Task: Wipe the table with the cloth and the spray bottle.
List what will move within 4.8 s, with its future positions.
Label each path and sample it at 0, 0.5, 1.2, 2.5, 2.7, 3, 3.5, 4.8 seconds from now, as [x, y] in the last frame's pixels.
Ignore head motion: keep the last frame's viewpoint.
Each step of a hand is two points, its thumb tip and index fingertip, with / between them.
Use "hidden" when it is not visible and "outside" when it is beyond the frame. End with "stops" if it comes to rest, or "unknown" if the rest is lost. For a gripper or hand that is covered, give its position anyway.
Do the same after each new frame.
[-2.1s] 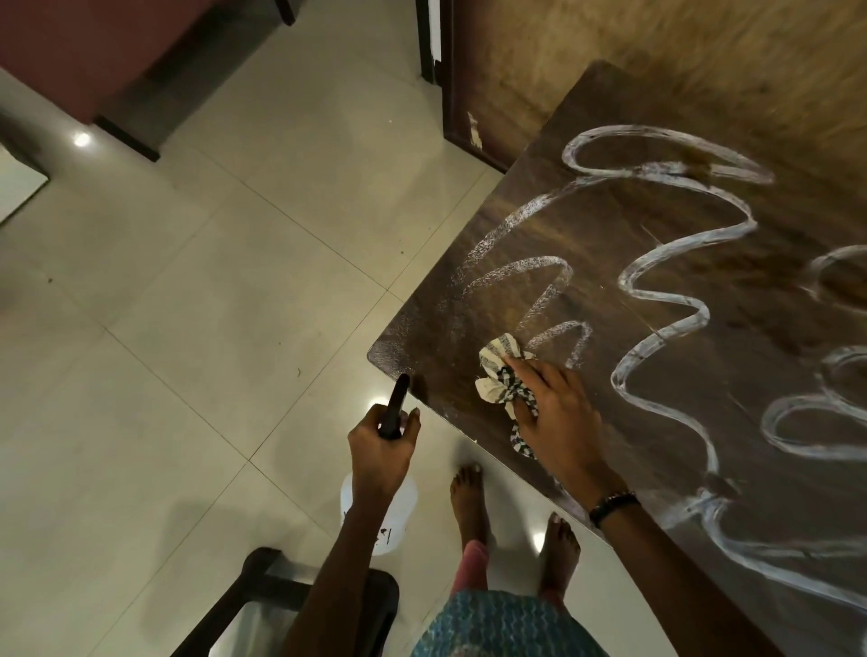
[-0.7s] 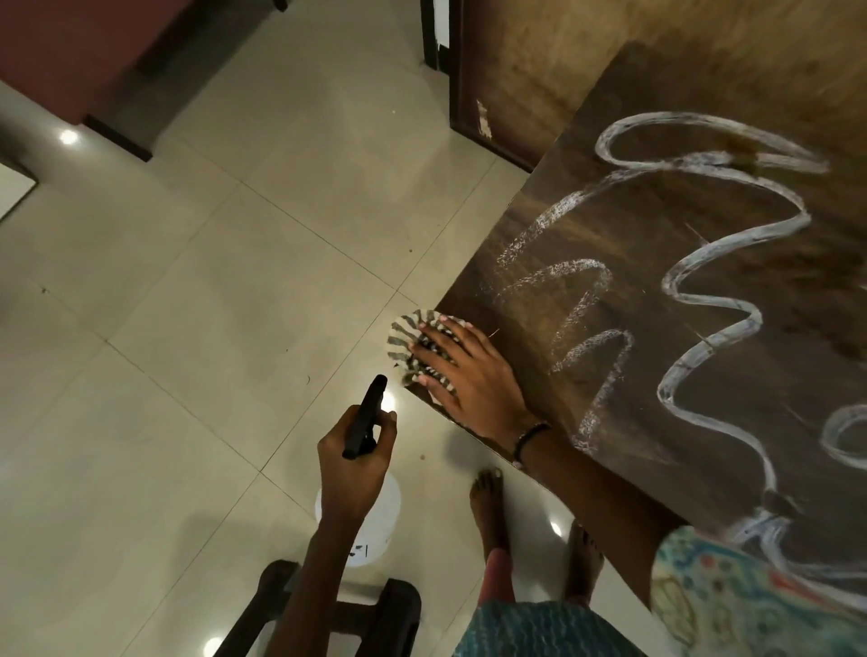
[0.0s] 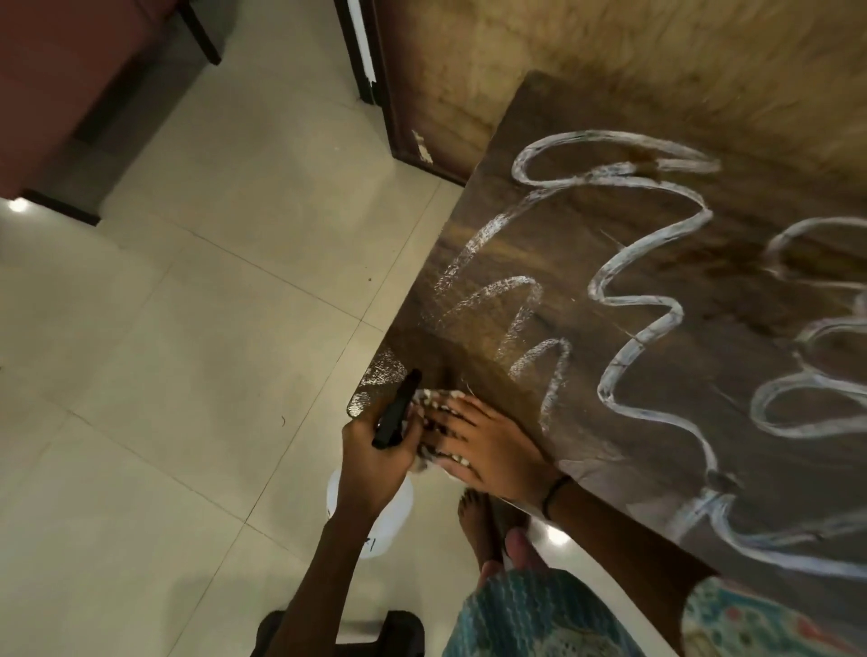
white spray bottle with black nozzle: [375, 482] [441, 476] [418, 471] [388, 431] [388, 427] [389, 422] [403, 403] [450, 368]
striped cloth: [440, 429] [513, 430] [498, 427] [504, 358] [469, 292] [445, 373] [432, 303] [530, 340]
left hand: [416, 413]/[416, 412] [507, 413]/[485, 423] [470, 395]/[451, 399] [433, 352]/[417, 350] [431, 349]/[416, 348] [432, 347]/[421, 346] [448, 327]/[432, 327] [504, 292]/[477, 302]
right hand: [436, 453]/[419, 427] [508, 451]/[495, 422] [506, 451]/[489, 420] [514, 379]/[497, 350] [471, 312]/[464, 287] [453, 393]/[436, 372] [437, 328]/[429, 310] [538, 361]/[523, 335]

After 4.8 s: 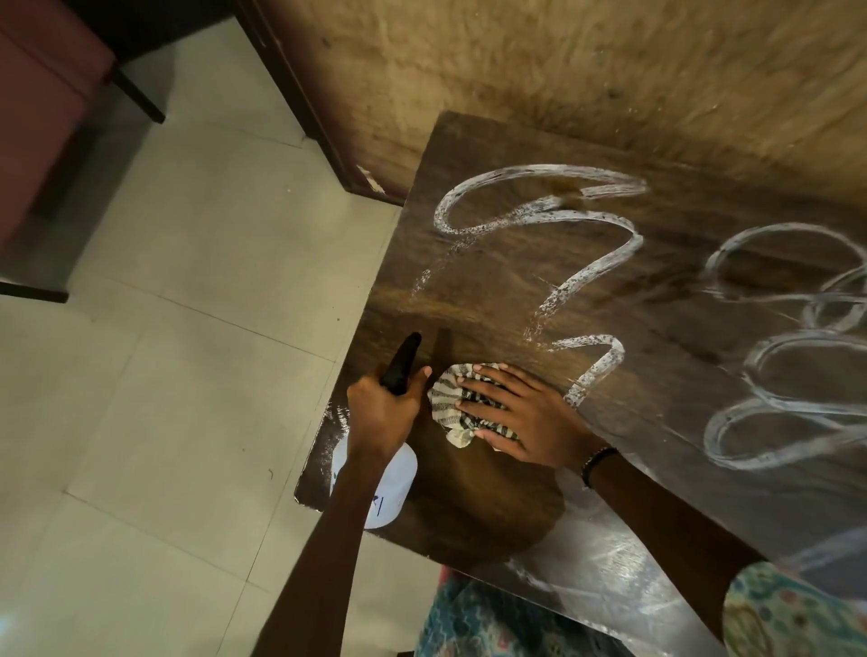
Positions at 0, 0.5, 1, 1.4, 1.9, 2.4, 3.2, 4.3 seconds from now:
white spray bottle with black nozzle: [379, 454] [340, 441] [315, 412] [316, 390] [355, 366] [381, 347] [346, 333] [351, 301]
striped cloth: [469, 401] [475, 391] [381, 305] [471, 286] [461, 332] [486, 316] [491, 248] [439, 255]
left hand: [426, 366]/[405, 374] [388, 355]/[372, 359] [368, 330]/[358, 327] [371, 310]/[363, 304] [417, 288]/[404, 289] [450, 278]/[430, 288] [410, 258]/[395, 259] [416, 232]/[404, 227]
right hand: [479, 424]/[462, 395] [487, 414]/[467, 383] [378, 329]/[375, 304] [472, 304]/[467, 278] [469, 353]/[457, 325] [489, 335]/[482, 308] [492, 265]/[488, 237] [437, 274]/[428, 254]

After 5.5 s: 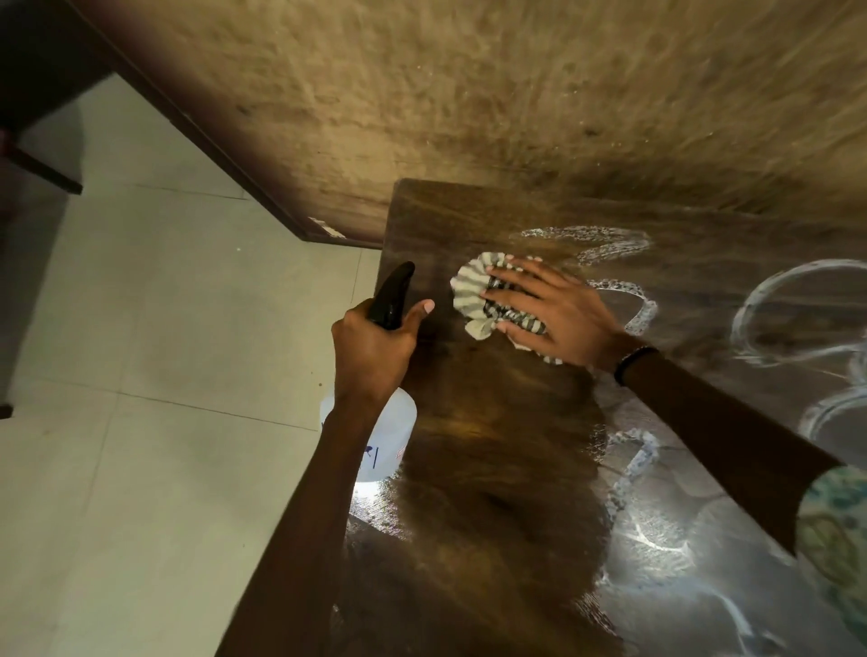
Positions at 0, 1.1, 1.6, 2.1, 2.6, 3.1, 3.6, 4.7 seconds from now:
white spray bottle with black nozzle: [373, 405] [351, 429] [440, 418] [528, 411] [525, 409] [507, 413] [542, 413] [604, 501]
striped cloth: [494, 295] [408, 233] [522, 319] [526, 320] [625, 269] [552, 274] [585, 254] [703, 254]
left hand: [430, 297]/[401, 304] [412, 322]/[393, 323] [526, 329]/[499, 337] [641, 339]/[603, 335] [621, 325]/[588, 327] [600, 325]/[562, 321] [632, 325]/[593, 323] [726, 460]/[675, 455]
right hand: [501, 318]/[488, 286] [408, 260]/[404, 233] [517, 346]/[509, 316] [550, 356]/[541, 331] [626, 293]/[611, 260] [563, 303]/[545, 275] [593, 284]/[574, 256] [709, 279]/[688, 245]

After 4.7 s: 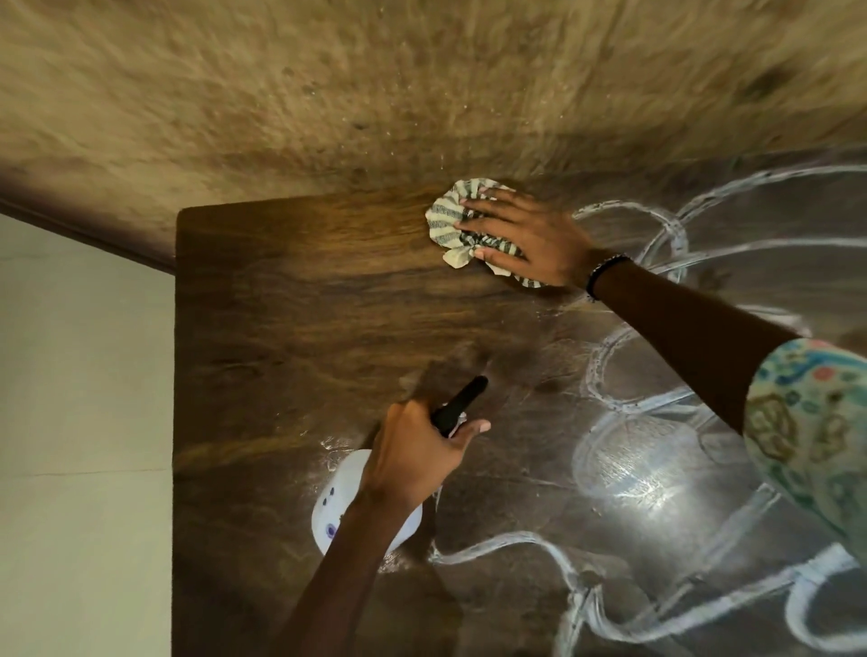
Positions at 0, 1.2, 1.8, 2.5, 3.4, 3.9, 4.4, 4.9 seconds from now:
white spray bottle with black nozzle: [381, 486] [318, 576] [327, 610] [378, 641] outside outside outside outside
striped cloth: [471, 225] [449, 280] [482, 312] [437, 359] [430, 480] [413, 435] [473, 406] [500, 466]
left hand: [489, 419]/[458, 424] [391, 471]/[376, 483] [405, 503]/[389, 512] [488, 556]/[444, 531] [435, 569]/[407, 573] [436, 594]/[411, 578] [480, 641]/[446, 633] outside/[514, 617]
right hand: [478, 248]/[462, 218] [445, 302]/[437, 272] [480, 331]/[471, 299] [447, 386]/[423, 351] [450, 516]/[422, 486] [418, 469]/[404, 433] [467, 434]/[458, 393] [512, 494]/[485, 457]

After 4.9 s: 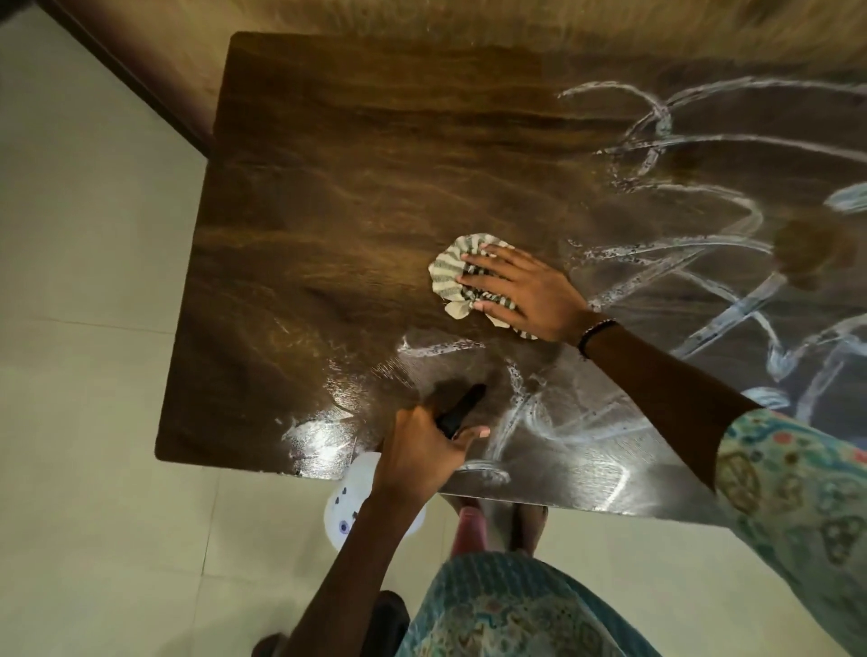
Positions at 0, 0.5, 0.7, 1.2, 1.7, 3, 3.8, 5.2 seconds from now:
white spray bottle with black nozzle: [386, 485] [372, 505] [362, 505] [352, 511] [361, 521] [404, 621] [339, 632] [346, 613]
striped cloth: [473, 278] [473, 278] [472, 278] [422, 367] [418, 318] [474, 379] [472, 379] [488, 469]
left hand: [490, 425]/[462, 393] [458, 424]/[430, 415] [439, 420]/[409, 432] [427, 423]/[404, 432] [436, 433]/[415, 442] [477, 531]/[442, 548] [400, 528]/[369, 550] [431, 515]/[412, 489]
right hand: [478, 301]/[462, 272] [479, 300]/[462, 272] [476, 300]/[460, 271] [435, 398]/[414, 375] [418, 348]/[407, 320] [478, 405]/[460, 372] [476, 405]/[460, 371] [496, 505]/[472, 468]

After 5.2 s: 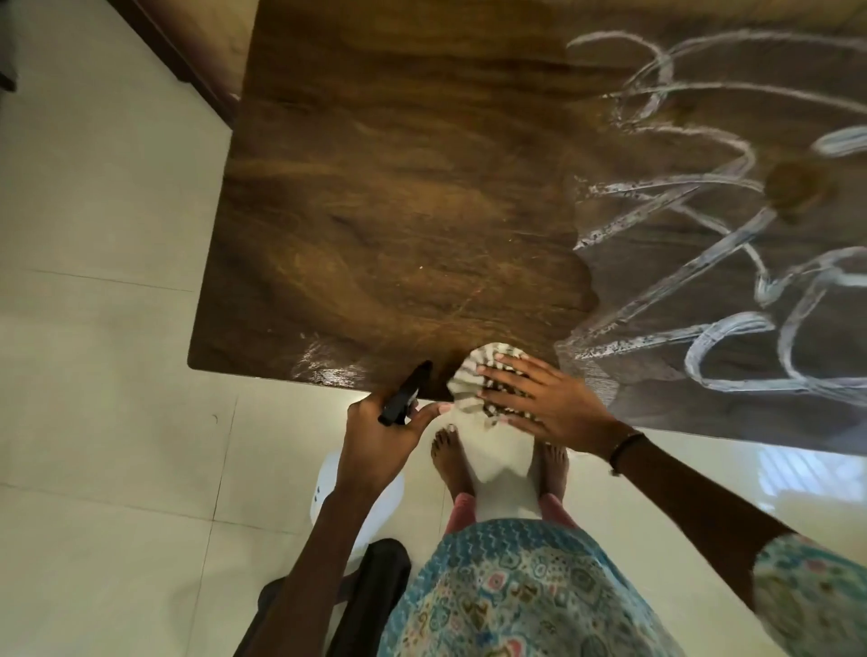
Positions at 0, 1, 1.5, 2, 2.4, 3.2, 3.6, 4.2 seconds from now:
white spray bottle with black nozzle: [366, 480] [563, 496] [612, 504] [569, 507] [573, 490] [612, 449] [620, 427] [600, 433]
striped cloth: [493, 382] [557, 369] [566, 373] [543, 369] [662, 379] [662, 371] [717, 392] [716, 392]
left hand: [443, 399]/[425, 382] [633, 424]/[603, 432] [700, 446]/[660, 448] [622, 435]/[595, 436] [630, 418]/[602, 425] [691, 385]/[642, 395] [707, 366]/[659, 373] [660, 361]/[631, 384]
right hand: [501, 411]/[479, 381] [590, 364]/[562, 335] [721, 280]/[701, 261] [543, 403]/[519, 369] [669, 401]/[644, 376] [666, 399]/[644, 376] [726, 417]/[699, 393] [728, 415]/[700, 392]

